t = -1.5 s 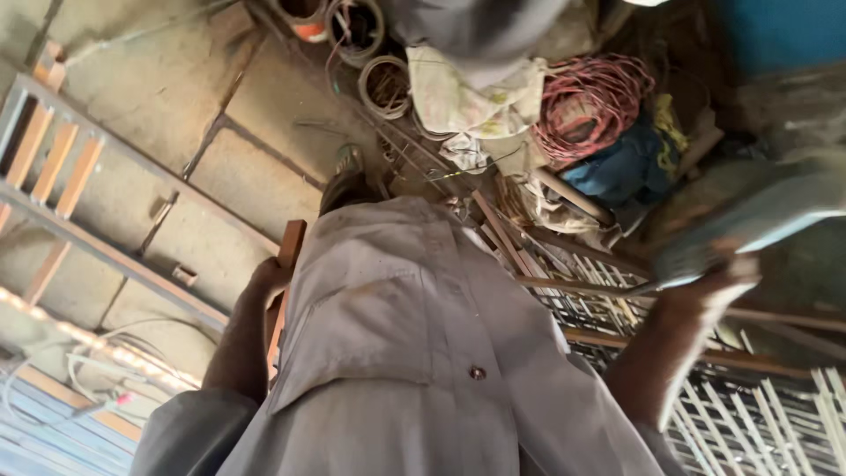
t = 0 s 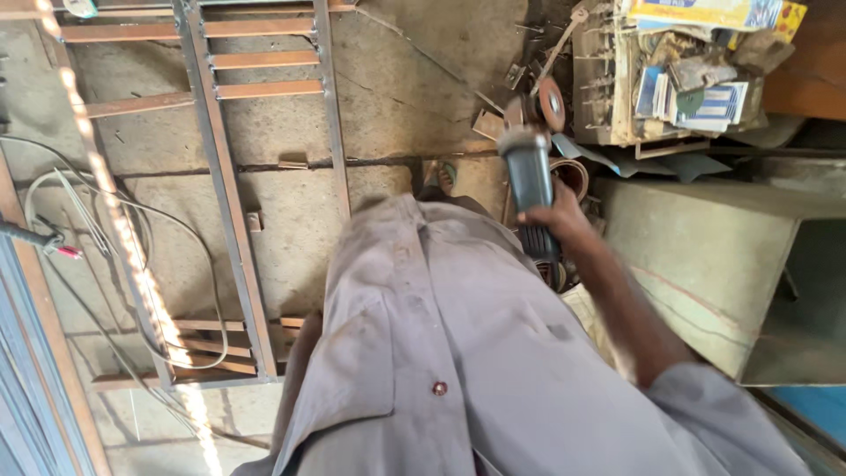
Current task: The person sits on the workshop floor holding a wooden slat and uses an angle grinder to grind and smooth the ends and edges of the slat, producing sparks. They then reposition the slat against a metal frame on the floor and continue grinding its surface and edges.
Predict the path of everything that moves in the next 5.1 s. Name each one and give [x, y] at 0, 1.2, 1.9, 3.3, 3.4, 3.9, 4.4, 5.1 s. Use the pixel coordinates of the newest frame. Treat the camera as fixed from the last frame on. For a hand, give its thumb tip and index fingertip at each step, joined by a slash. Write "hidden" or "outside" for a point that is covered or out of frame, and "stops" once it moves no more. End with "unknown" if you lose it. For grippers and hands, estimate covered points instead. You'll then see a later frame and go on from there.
blue-grey corded angle grinder: [527, 169] outside outside outside outside outside outside outside
left hand: [344, 303]/[336, 305] outside outside outside outside outside outside outside
right hand: [523, 219]/[532, 189] outside outside outside outside outside outside outside

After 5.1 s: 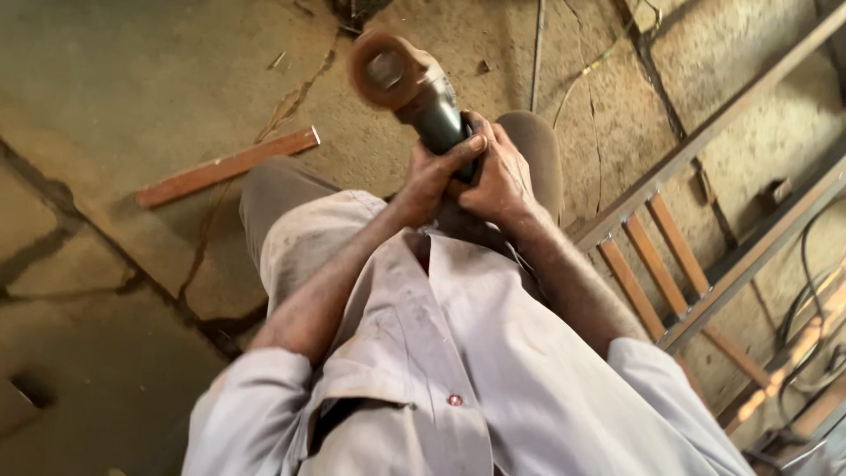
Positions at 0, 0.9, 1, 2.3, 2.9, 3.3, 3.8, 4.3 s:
blue-grey corded angle grinder: [431, 112] [495, 125] [495, 123] [526, 132] [507, 144] [479, 154] [478, 157] [487, 161]
rust-brown rectangular slat (hollow tube): [229, 167] [229, 167] [229, 167] [317, 65] [309, 166] [307, 164] [301, 162] [302, 170]
left hand: [472, 141]/[471, 125] [521, 183]/[492, 153] [524, 176]/[501, 152] [350, 72]/[323, 39] [355, 150]/[337, 131] [348, 134]/[331, 132] [344, 138]/[330, 132] [351, 147]/[336, 135]
right hand: [459, 177]/[472, 115] [534, 81]/[482, 103] [530, 84]/[483, 103] [517, 135]/[508, 125] [497, 160]/[505, 109] [469, 165]/[475, 122] stops

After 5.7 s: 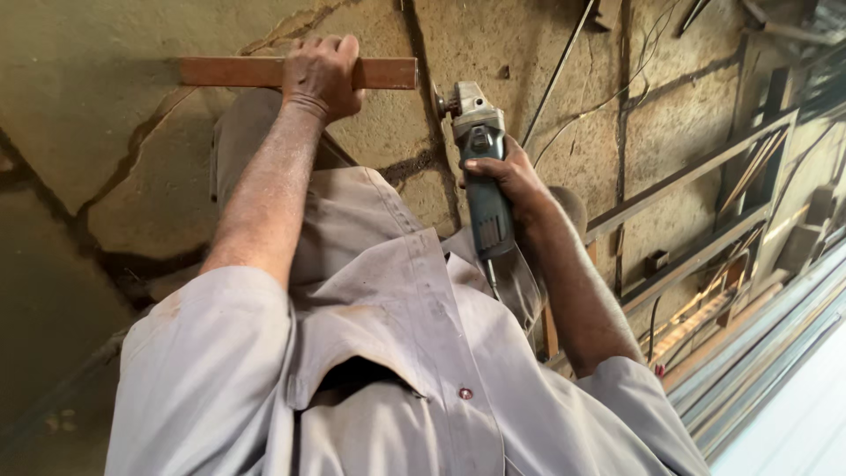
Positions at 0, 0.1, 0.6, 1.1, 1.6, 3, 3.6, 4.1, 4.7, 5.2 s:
blue-grey corded angle grinder: [481, 161] [473, 170] [474, 150] [471, 143] [472, 149] [473, 148] [478, 140] [479, 130] [480, 128] [479, 115]
rust-brown rectangular slat (hollow tube): [299, 73] [292, 71] [283, 64] [281, 63] [278, 62] [280, 62] [281, 60] stops
left hand: [366, 73]/[357, 43] [365, 65]/[353, 40] [350, 58]/[351, 35] [344, 49]/[347, 35] [351, 54]/[347, 33] [347, 51]/[349, 32] [346, 51]/[351, 26] [348, 50]/[351, 29] stops
right hand: [467, 165]/[480, 138] [461, 172]/[476, 145] [458, 154]/[474, 127] [454, 150]/[469, 120] [456, 153]/[471, 121] [459, 153]/[472, 124] [460, 145]/[475, 115] [460, 138]/[480, 103] [463, 134]/[480, 103] [459, 121]/[477, 88]

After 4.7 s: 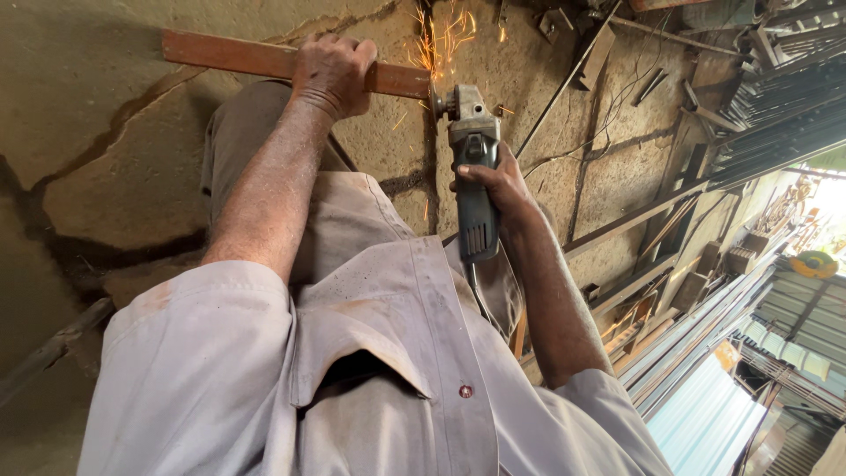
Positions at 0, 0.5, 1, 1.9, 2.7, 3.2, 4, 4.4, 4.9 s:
left hand: [366, 61]/[373, 49] [368, 65]/[375, 47] [366, 67]/[374, 48] [378, 83]/[380, 48] [367, 73]/[376, 47] [369, 70]/[376, 48] stops
right hand: [461, 171]/[477, 142] [461, 159]/[477, 128] [462, 154]/[476, 124] [465, 155]/[478, 122] [461, 176]/[471, 147] [463, 176]/[479, 142] [460, 184]/[467, 157] [458, 179]/[470, 150] [459, 180]/[470, 149]

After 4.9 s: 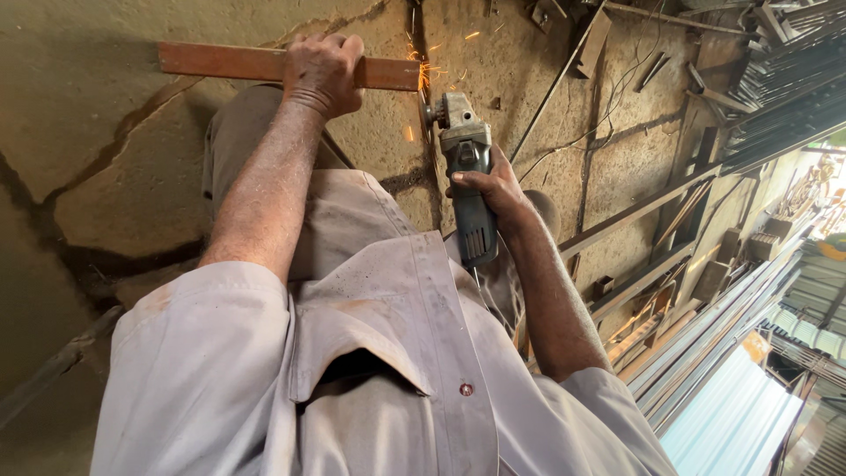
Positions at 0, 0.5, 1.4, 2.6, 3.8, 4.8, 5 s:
blue-grey corded angle grinder: [468, 172] [470, 169] [469, 151] [473, 158] [471, 163] [472, 174] [474, 173]
right hand: [456, 177]/[467, 146] [457, 176]/[472, 141] [454, 154]/[470, 122] [454, 161]/[472, 126] [459, 169]/[472, 137] [460, 176]/[472, 149] [462, 177]/[472, 150]

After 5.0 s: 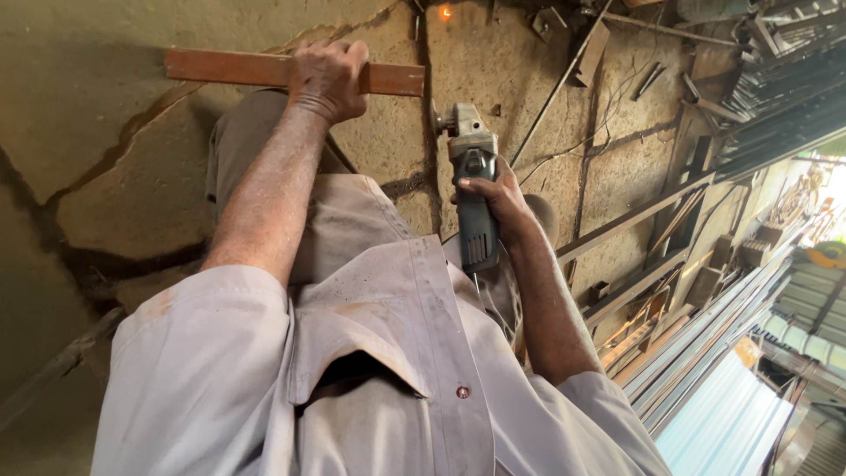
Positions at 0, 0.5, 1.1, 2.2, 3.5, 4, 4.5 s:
blue-grey corded angle grinder: [473, 180] [471, 170] [473, 178] [477, 181] [586, 406] [576, 462] outside
rust-brown rectangular slat (hollow tube): [295, 73] [295, 73] [296, 72] [293, 71] [301, 137] [278, 127] [266, 107]
left hand: [363, 71]/[367, 50] [366, 68]/[367, 53] [365, 75]/[367, 54] [366, 78]/[362, 53] [352, 163]/[362, 133] [314, 156]/[332, 128] [295, 143]/[316, 106]
right hand: [462, 183]/[471, 157] [459, 177]/[474, 148] [461, 176]/[473, 147] [468, 192]/[484, 154] [601, 419]/[594, 396] unknown

